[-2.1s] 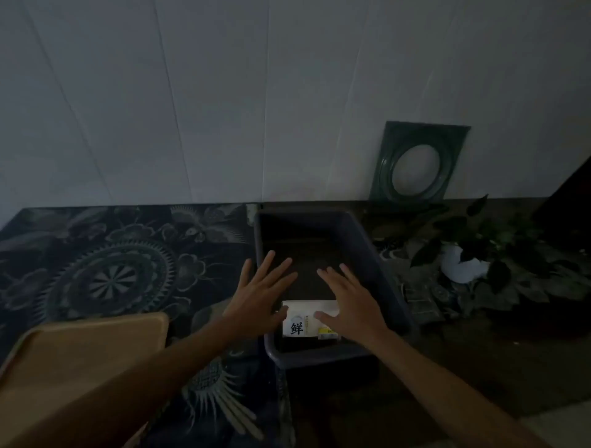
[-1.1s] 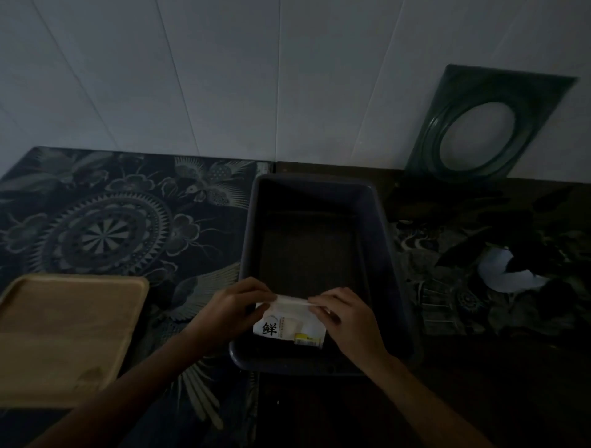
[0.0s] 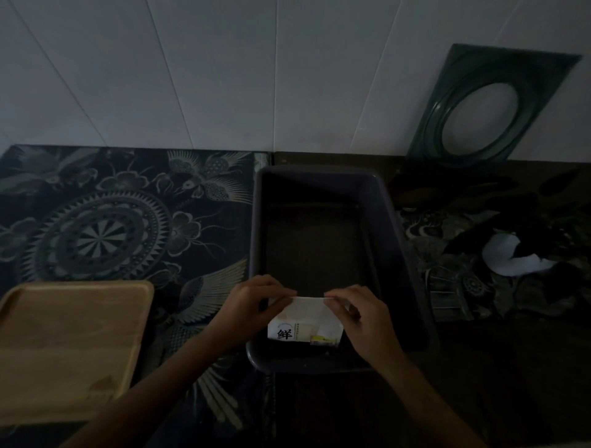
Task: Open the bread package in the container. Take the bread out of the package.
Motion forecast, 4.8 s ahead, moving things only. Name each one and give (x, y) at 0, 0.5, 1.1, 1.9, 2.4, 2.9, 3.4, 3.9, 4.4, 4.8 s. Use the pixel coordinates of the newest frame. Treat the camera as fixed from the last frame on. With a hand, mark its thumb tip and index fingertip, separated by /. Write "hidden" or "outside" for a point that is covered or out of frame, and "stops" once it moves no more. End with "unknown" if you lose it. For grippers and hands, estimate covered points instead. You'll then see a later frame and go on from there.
white paper bread bag: (305, 321) (306, 321) (302, 318) (311, 307) (310, 312) (306, 315) (307, 313) (309, 314) (308, 318) (308, 319)
left hand: (287, 302)/(297, 293) (288, 297)/(292, 298) (289, 293)/(292, 300) (292, 272)/(298, 271) (289, 271)/(297, 267) (292, 276)/(298, 274) (291, 275)/(297, 271) (293, 276)/(300, 271) (290, 280)/(298, 275) (290, 283)/(297, 277)
right hand: (329, 300)/(326, 295) (324, 305)/(325, 284) (314, 312)/(319, 300) (319, 354)/(317, 349) (325, 368)/(314, 360) (296, 320)/(295, 311) (283, 333)/(293, 291) (297, 335)/(295, 292) (290, 333)/(291, 294) (289, 324)/(295, 302)

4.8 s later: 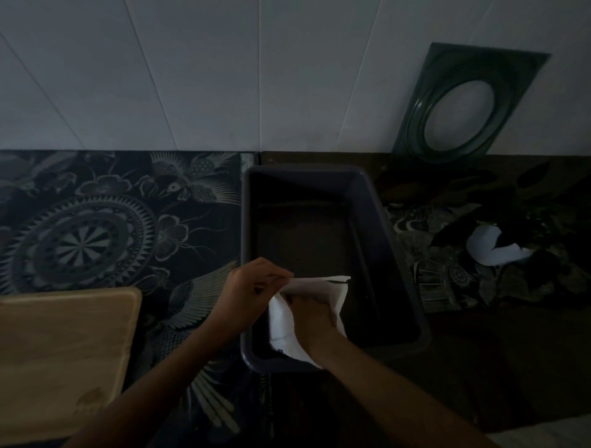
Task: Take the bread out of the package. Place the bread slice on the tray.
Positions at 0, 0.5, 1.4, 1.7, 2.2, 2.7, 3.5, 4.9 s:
brown bread slice: hidden hidden (324, 267) (332, 254) (250, 269) (69, 319) (64, 383) (51, 390)
left hand: (283, 281)/(290, 275) (279, 274)/(290, 266) (282, 259)/(296, 242) (296, 256)/(301, 227) (206, 266)/(223, 250) (15, 311)/(53, 303) (35, 382)/(51, 380) (10, 391)/(18, 374)
right hand: (283, 323)/(288, 300) (292, 316)/(288, 289) (340, 260)/(340, 200) (357, 240)/(353, 194) (268, 250)/(270, 229) (77, 298)/(92, 299) (66, 371)/(78, 368) (68, 382)/(83, 372)

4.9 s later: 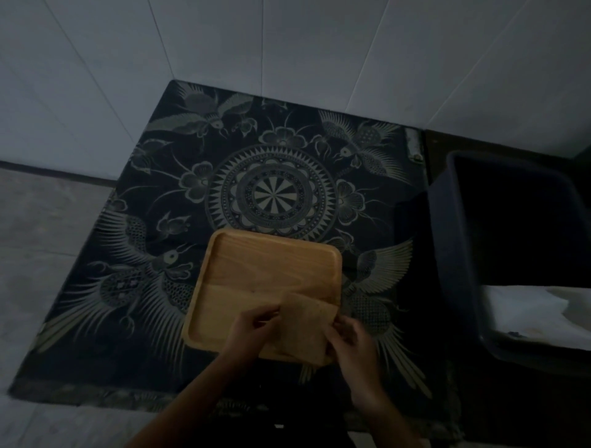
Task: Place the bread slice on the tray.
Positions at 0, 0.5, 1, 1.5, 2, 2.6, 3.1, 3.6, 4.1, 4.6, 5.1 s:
brown bread slice: (306, 326) (249, 310) (224, 312) (225, 315) (224, 317) (221, 312) stops
brown bread slice: hidden hidden (306, 324) (306, 324) (306, 324) (306, 324) (306, 323) (283, 314) (246, 263) (236, 259) (237, 261)
left hand: (278, 319)/(285, 307) (223, 310)/(227, 298) (200, 309)/(202, 295) (198, 313)/(203, 299) (201, 313)/(202, 308) (271, 307)/(270, 287) (285, 317)/(283, 310) (261, 302)/(263, 294) (225, 255)/(225, 249) (217, 251)/(218, 246) (215, 252)/(218, 247)
right hand: (325, 324)/(332, 318) (270, 307)/(281, 293) (248, 305)/(256, 294) (246, 309)/(251, 305) (244, 309)/(249, 303) (332, 311)/(334, 303) (327, 321)/(332, 315) (305, 309)/(310, 304) (267, 259)/(271, 256) (257, 259)/(262, 257) (259, 263)/(264, 258)

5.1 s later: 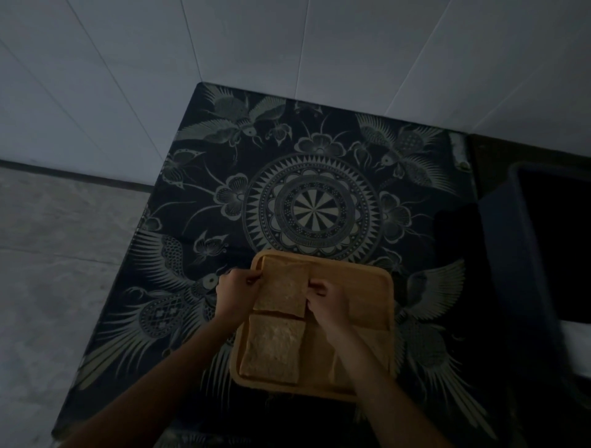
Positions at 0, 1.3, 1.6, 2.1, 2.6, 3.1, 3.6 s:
brown bread slice: (360, 357) (364, 363) (363, 365) (376, 322) (365, 298) (364, 300) (369, 303)
left hand: (259, 278)/(261, 271) (341, 364)/(338, 353) (341, 366)/(338, 352) (352, 321)/(347, 307) (344, 299)/(340, 288) (341, 301)/(339, 290) (347, 300)/(344, 287)
right hand: (305, 288)/(308, 282) (383, 366)/(382, 360) (382, 369)/(381, 359) (393, 326)/(392, 315) (383, 301)/(382, 293) (385, 305)/(380, 309) (401, 300)/(395, 296)

